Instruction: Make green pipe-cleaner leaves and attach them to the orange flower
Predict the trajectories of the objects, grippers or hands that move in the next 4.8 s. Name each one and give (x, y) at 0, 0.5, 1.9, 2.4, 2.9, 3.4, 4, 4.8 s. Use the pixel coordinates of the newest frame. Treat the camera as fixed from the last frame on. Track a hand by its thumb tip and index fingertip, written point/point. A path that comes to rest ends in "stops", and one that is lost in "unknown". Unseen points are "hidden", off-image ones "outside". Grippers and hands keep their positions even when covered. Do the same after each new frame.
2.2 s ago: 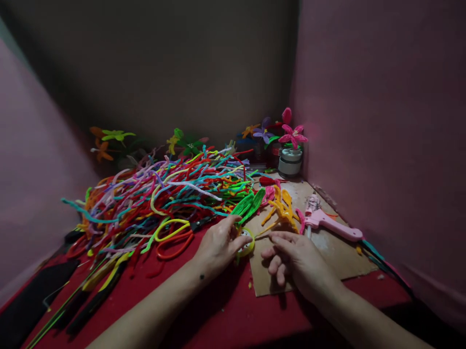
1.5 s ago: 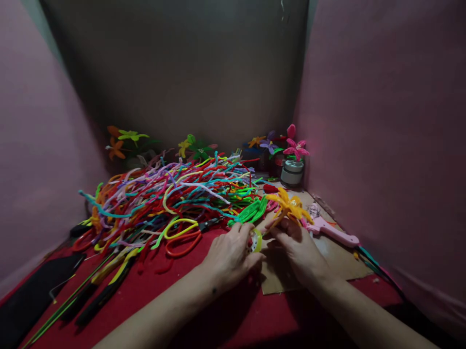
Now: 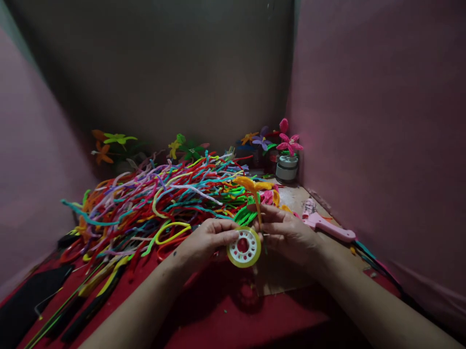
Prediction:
orange pipe-cleaner flower: (254, 189) (258, 190) (264, 194) (270, 194) (284, 203) (288, 206) (285, 200) (279, 196)
roll of clear yellowish tape: (244, 247) (246, 250) (256, 253) (261, 259) (268, 260) (274, 258) (276, 252) (280, 250)
left hand: (243, 235)/(245, 240) (244, 237)/(247, 242) (252, 246)/(248, 249) (251, 243)/(247, 248) (249, 236)/(246, 245) (246, 238)/(246, 240) (257, 236)/(251, 244) (261, 246)/(257, 253)
right hand: (262, 230)/(254, 209) (265, 232)/(257, 214) (253, 230)/(255, 228) (253, 243)/(251, 240) (258, 239)/(256, 236) (256, 234)/(252, 234) (261, 232)/(260, 236) (263, 227)/(267, 233)

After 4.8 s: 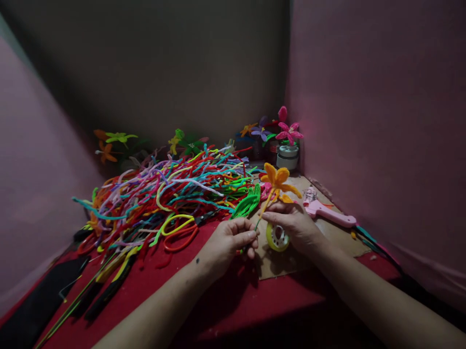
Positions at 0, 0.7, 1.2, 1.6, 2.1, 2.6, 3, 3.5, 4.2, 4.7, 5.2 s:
orange pipe-cleaner flower: (276, 184) (276, 184) (275, 185) (271, 187) (276, 188) (278, 187) (285, 186) (290, 173) (287, 160) (277, 168) (276, 175)
roll of clear yellowish tape: (278, 236) (278, 238) (279, 243) (282, 243) (285, 247) (291, 244) (290, 246) (295, 235) (294, 212) (286, 218) (279, 225)
green pipe-cleaner leaf: (249, 204) (249, 204) (249, 204) (249, 204) (249, 204) (249, 204) (249, 204) (249, 204) (253, 198) (257, 185) (258, 183)
left hand: (259, 233)/(256, 239) (259, 231)/(255, 234) (260, 234)/(260, 229) (257, 234)/(255, 235) (259, 236)/(253, 234) (262, 238)/(257, 238) (260, 235)/(258, 238) (244, 213)/(245, 225) (249, 214)/(249, 215) (252, 203)/(250, 207) (260, 206)/(256, 208)
right hand: (262, 215)/(266, 221) (262, 218)/(265, 224) (264, 223)/(267, 226) (260, 222)/(265, 227) (262, 223)/(265, 226) (269, 220)/(272, 225) (267, 221)/(265, 224) (270, 208)/(273, 216) (274, 191)/(284, 197) (265, 197)/(268, 204) (261, 204)/(261, 206)

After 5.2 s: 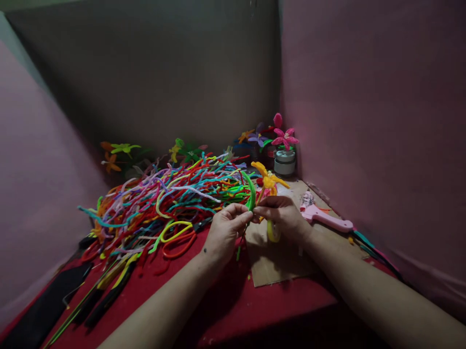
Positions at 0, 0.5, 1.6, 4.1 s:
green pipe-cleaner leaf: (250, 190) (249, 189) (251, 188) (280, 210)
left hand: (253, 212)/(250, 215) (251, 211)/(247, 216) (251, 210)/(250, 216) (252, 231)/(252, 235)

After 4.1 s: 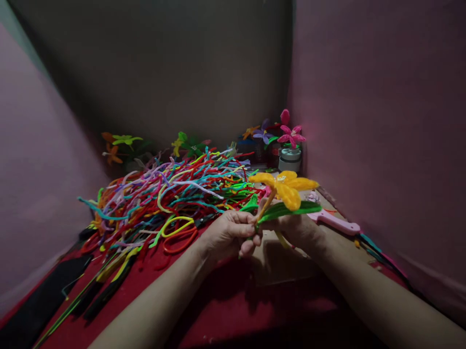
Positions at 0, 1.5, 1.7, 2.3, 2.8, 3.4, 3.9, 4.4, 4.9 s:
orange pipe-cleaner flower: (281, 187) (279, 176) (275, 180) (273, 175) (276, 174) (288, 173) (275, 170) (283, 174) (278, 175)
green pipe-cleaner leaf: (288, 209) (261, 183) (263, 191) (275, 189) (283, 190) (274, 189) (261, 181) (268, 187) (273, 193)
left hand: (258, 230)/(257, 234) (258, 219)/(256, 228) (258, 227)/(259, 234) (259, 224)/(256, 232) (260, 219)/(259, 228) (258, 225)/(258, 239) (256, 215)/(256, 225) (259, 221)/(260, 233) (258, 219)/(255, 229)

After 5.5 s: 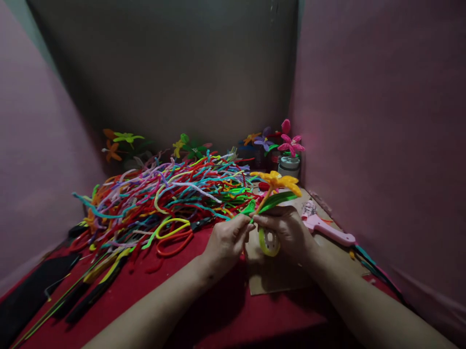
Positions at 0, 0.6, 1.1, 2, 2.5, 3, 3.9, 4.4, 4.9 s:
orange pipe-cleaner flower: (275, 185) (271, 178) (279, 177) (277, 183) (270, 180) (259, 177) (258, 171) (259, 171) (264, 174)
roll of clear yellowish tape: (269, 241) (274, 237) (273, 238) (275, 246) (273, 240) (270, 234) (268, 231) (256, 227) (251, 239)
green pipe-cleaner leaf: (275, 201) (272, 191) (266, 188) (263, 196) (258, 201) (259, 193) (262, 185) (257, 187) (262, 189)
left hand: (253, 226)/(252, 235) (250, 218)/(251, 229) (253, 219)/(257, 232) (256, 230)/(256, 238) (254, 222)/(248, 236) (245, 214)/(248, 224) (242, 212)/(241, 223) (244, 213)/(237, 226) (248, 217)/(244, 229)
right hand: (256, 217)/(251, 214) (259, 222)/(256, 214) (257, 218)/(259, 222) (257, 226)/(252, 220) (260, 218)/(255, 219) (263, 223)/(252, 212) (266, 223)/(255, 217) (257, 217)/(248, 210) (251, 227)/(249, 208)

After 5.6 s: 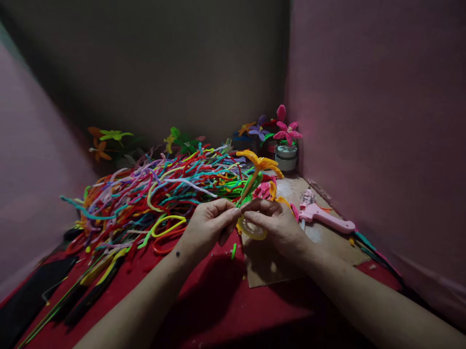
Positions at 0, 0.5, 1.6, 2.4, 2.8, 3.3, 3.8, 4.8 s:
orange pipe-cleaner flower: (259, 167) (269, 177) (264, 175) (272, 177) (275, 181) (279, 180) (280, 176) (263, 169)
roll of clear yellowish tape: (253, 227) (258, 231) (260, 235) (261, 233) (262, 234) (261, 231) (262, 234) (252, 230)
green pipe-cleaner leaf: (253, 186) (251, 183) (266, 194) (259, 182) (257, 183) (259, 180) (262, 188) (264, 185)
left hand: (241, 211)/(235, 225) (240, 215)/(238, 224) (242, 219)/(241, 230) (241, 212)/(238, 223) (242, 217)/(243, 225) (243, 220)/(242, 223) (242, 215)/(242, 226) (240, 210)/(237, 223)

